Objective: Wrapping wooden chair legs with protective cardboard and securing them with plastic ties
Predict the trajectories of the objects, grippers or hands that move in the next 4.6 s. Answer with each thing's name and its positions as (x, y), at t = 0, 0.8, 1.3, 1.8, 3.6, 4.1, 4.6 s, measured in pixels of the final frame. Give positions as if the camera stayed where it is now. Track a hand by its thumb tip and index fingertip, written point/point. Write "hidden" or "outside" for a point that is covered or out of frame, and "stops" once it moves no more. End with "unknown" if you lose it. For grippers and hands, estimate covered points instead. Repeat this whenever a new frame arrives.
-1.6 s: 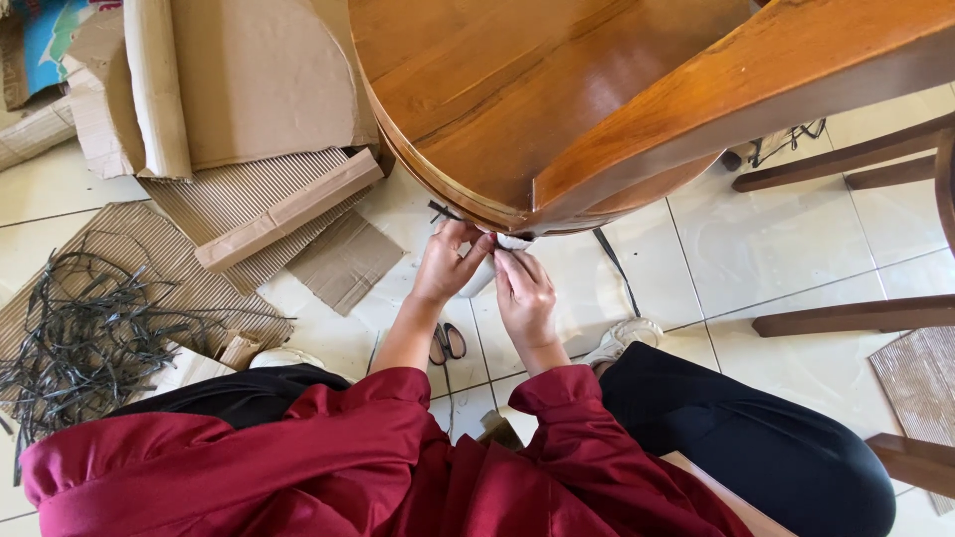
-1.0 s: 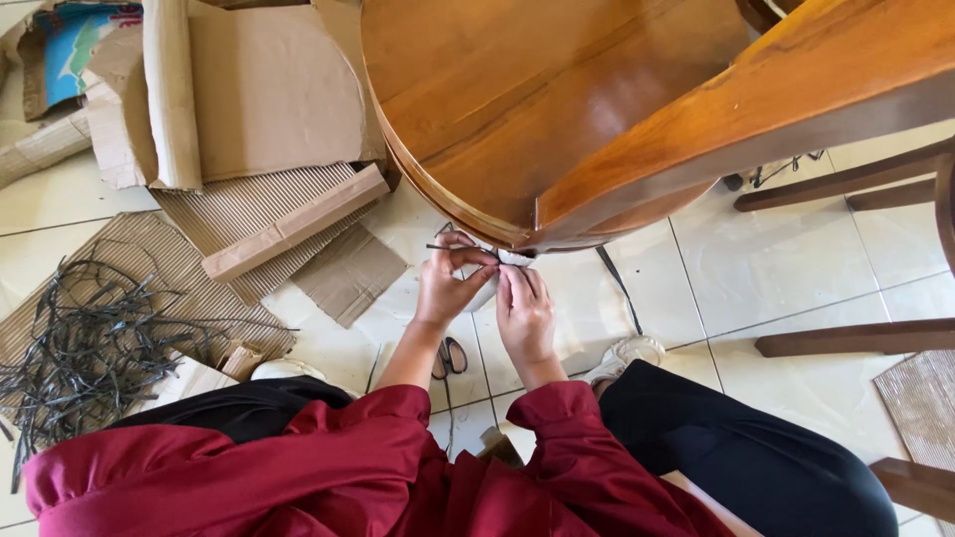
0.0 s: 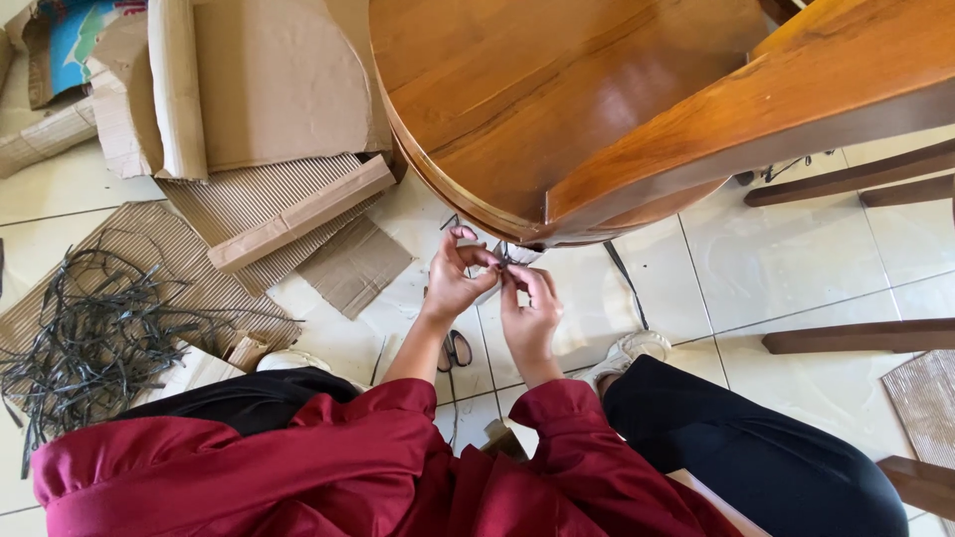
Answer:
black plastic tie: (500, 260) (504, 263) (502, 256) (496, 256) hidden hidden (526, 284)
black plastic tie: hidden hidden hidden hidden hidden (198, 372) (73, 351)
left hand: (500, 273)/(474, 234) (498, 270)/(481, 246) (482, 245)/(466, 245) (480, 237)/(460, 238) (273, 387)/(238, 384) (236, 373)/(212, 373) (82, 363)/(75, 346)
right hand: (510, 274)/(509, 269) (512, 274)/(514, 276) (523, 274)/(520, 274) (507, 304)/(507, 300) unknown

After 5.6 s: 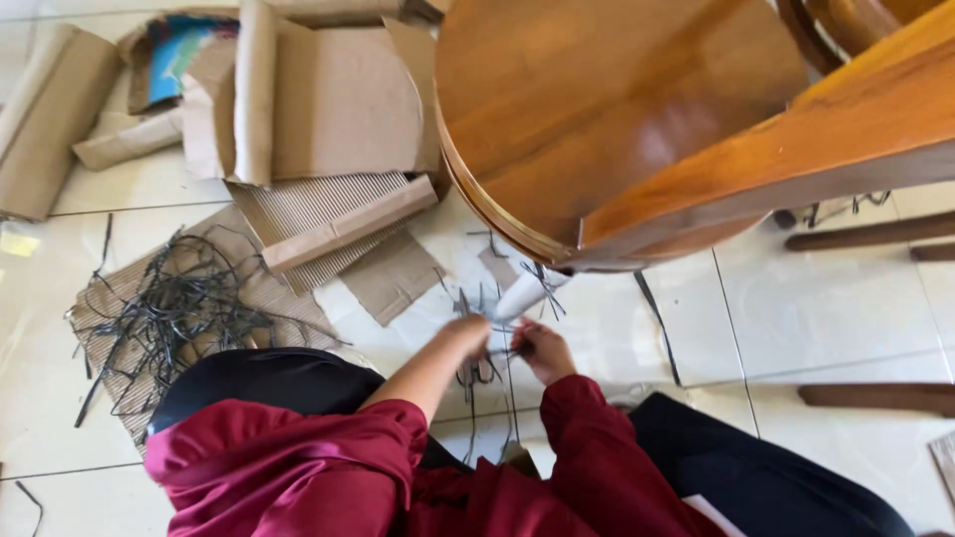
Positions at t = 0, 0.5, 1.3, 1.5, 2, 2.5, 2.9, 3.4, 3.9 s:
black plastic tie: (492, 346) (502, 340) (558, 302) (527, 313) (515, 310) (502, 331) (506, 331) (500, 325) (499, 328)
black plastic tie: (470, 321) (473, 327) (494, 359) stops
left hand: (482, 356)/(476, 345) (451, 331)/(461, 327) (494, 291)/(504, 282) (510, 282)/(520, 278) (506, 280)/(507, 279) (502, 323)/(498, 314) (515, 325)/(507, 318) (501, 328)/(496, 319) (491, 334)/(497, 324)
right hand: (524, 327)/(522, 316) (542, 349)/(543, 351) (622, 299)/(605, 310) (582, 287)/(572, 289) (547, 297)/(544, 293) (513, 334)/(516, 332) (499, 337)/(504, 335) (508, 336)/(509, 320) (497, 337)/(500, 329)

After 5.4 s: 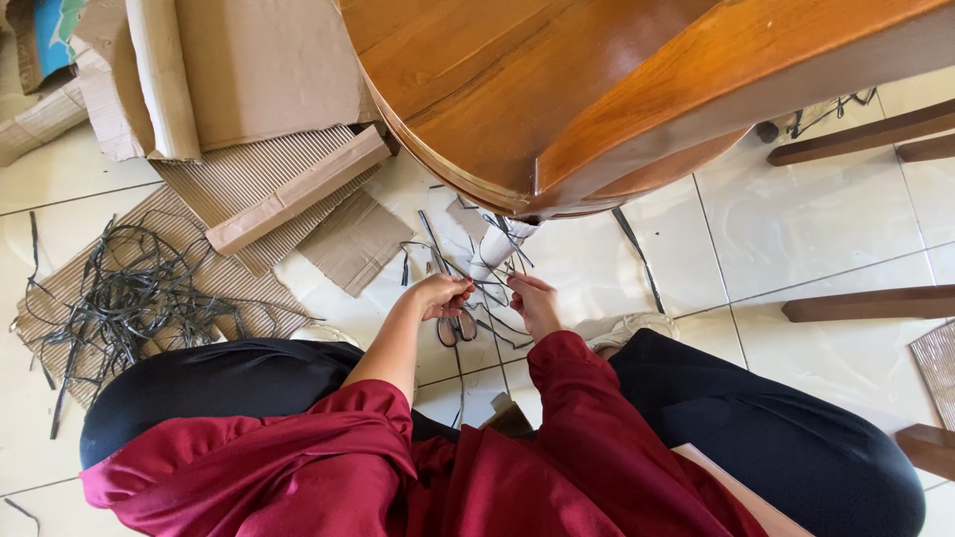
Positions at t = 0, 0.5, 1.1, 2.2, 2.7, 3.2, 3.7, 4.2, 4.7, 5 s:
black plastic tie: (491, 282) (496, 276) (490, 270) (487, 272) (508, 271) (503, 279) (507, 276) (498, 275) stops
left hand: (471, 279)/(472, 289) (475, 274)/(476, 283) (454, 250)/(458, 257) (454, 227)/(460, 240) (496, 274)/(495, 279) (498, 278)/(492, 270) (497, 276)/(489, 272) (494, 271)/(488, 269) (496, 280)/(488, 278) (492, 279)/(488, 274)
right hand: (508, 277)/(514, 271) (521, 279)/(518, 269) (519, 274)/(521, 287) (498, 277)/(510, 282) (517, 268)/(529, 264) (509, 292)/(513, 292) (522, 282)/(530, 275) (502, 285)/(503, 281) (496, 276)/(502, 274) (501, 275)/(509, 266)

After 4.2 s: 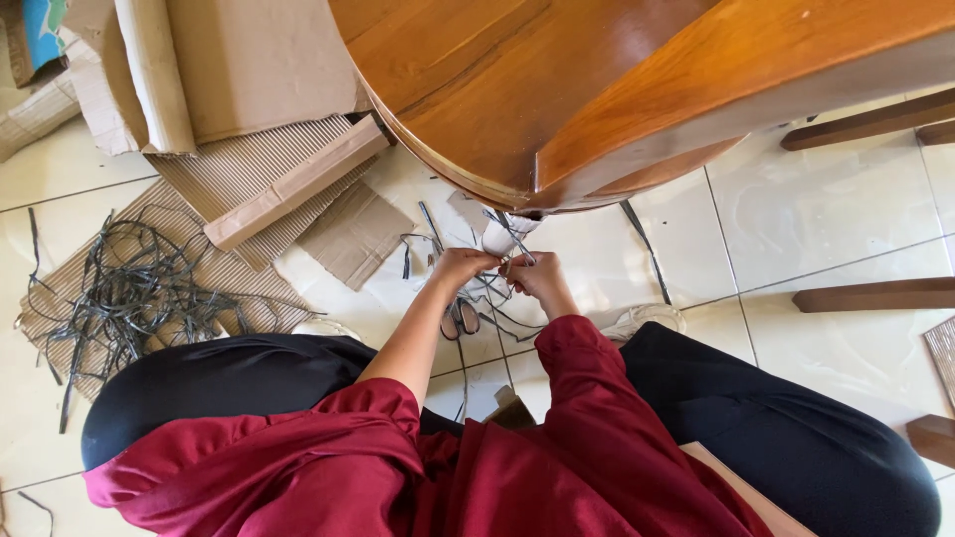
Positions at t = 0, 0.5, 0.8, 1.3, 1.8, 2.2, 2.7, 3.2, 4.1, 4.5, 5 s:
black plastic tie: (483, 310) (483, 310) (483, 310) (483, 310) (483, 310) (483, 310) (483, 310) (480, 302) (484, 283) (516, 270) (507, 241)
left hand: (498, 260)/(493, 258) (501, 269)/(493, 267) (497, 268)/(492, 263) (495, 263)/(501, 263) (476, 265)/(478, 265) (470, 256)/(472, 255) (460, 293)/(463, 291) (453, 299)/(466, 288) (482, 276)/(487, 287) (472, 264)/(475, 257) (495, 220)/(496, 214)
right hand: (507, 274)/(507, 270) (500, 265)/(507, 263) (505, 264)/(514, 255) (515, 270)/(514, 253) (522, 258)/(521, 266) (538, 244)/(544, 257) (498, 317)/(506, 291) (498, 316)/(491, 308) (489, 297)/(493, 280) (555, 281)/(557, 284) (549, 216)/(546, 211)

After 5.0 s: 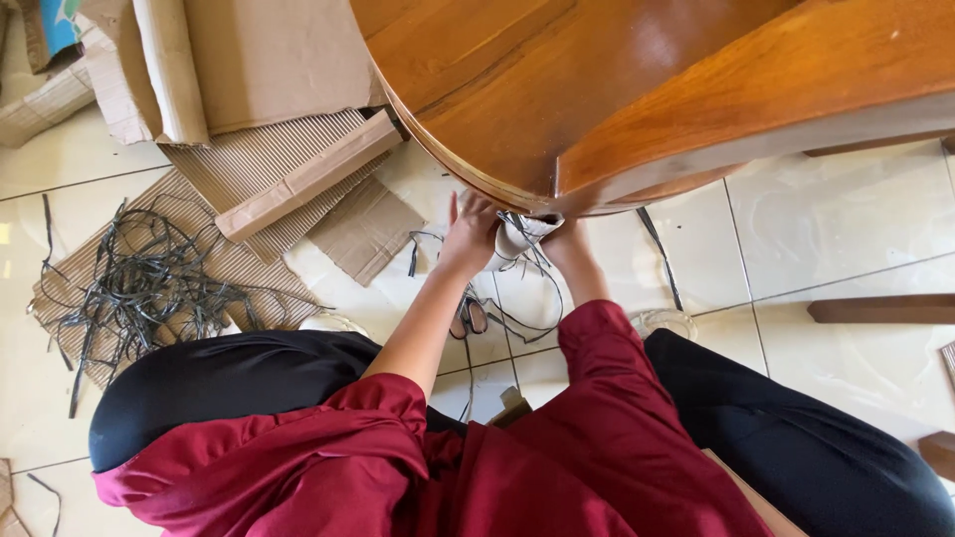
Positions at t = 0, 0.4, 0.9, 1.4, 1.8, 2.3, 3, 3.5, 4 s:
black plastic tie: (515, 251) (501, 266) (483, 266) (475, 269) (474, 287) (484, 280) (489, 285) (487, 286) (480, 278)
left hand: (501, 224)/(503, 217) (480, 250)/(484, 240) (469, 267)/(467, 259) (465, 282)/(471, 276) (475, 282)/(477, 275) (490, 275)/(486, 275) (489, 284)/(489, 282) (490, 285)/(488, 286) (481, 278)/(479, 274)
right hand: (555, 220)/(553, 215) (525, 245)/(519, 243) (519, 276)/(517, 269) (515, 280)/(508, 272) (481, 298)/(483, 291) (490, 289)/(495, 292) (499, 289)/(502, 285) (503, 285)/(502, 284) (487, 303)/(495, 305)

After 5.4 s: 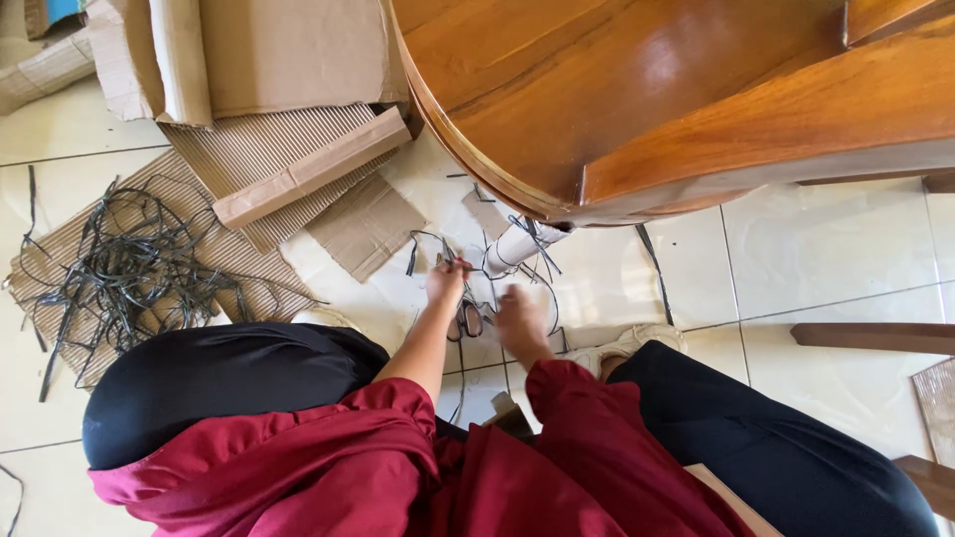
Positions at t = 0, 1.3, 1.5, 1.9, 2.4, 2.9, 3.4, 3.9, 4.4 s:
black plastic tie: (485, 274) (502, 265) (505, 270) (503, 276) stops
left hand: (464, 262)/(470, 270) (494, 264)/(492, 260) (495, 272)/(495, 264) (497, 271)/(492, 263) (496, 275)/(494, 266) stops
right hand: (502, 310)/(498, 300) (511, 285)/(511, 286) (511, 281)/(507, 286) (505, 280)/(501, 285) (505, 280)/(510, 278) (499, 281)/(503, 274) (503, 272)/(507, 273) (502, 278)/(497, 273) (505, 272)/(504, 276)

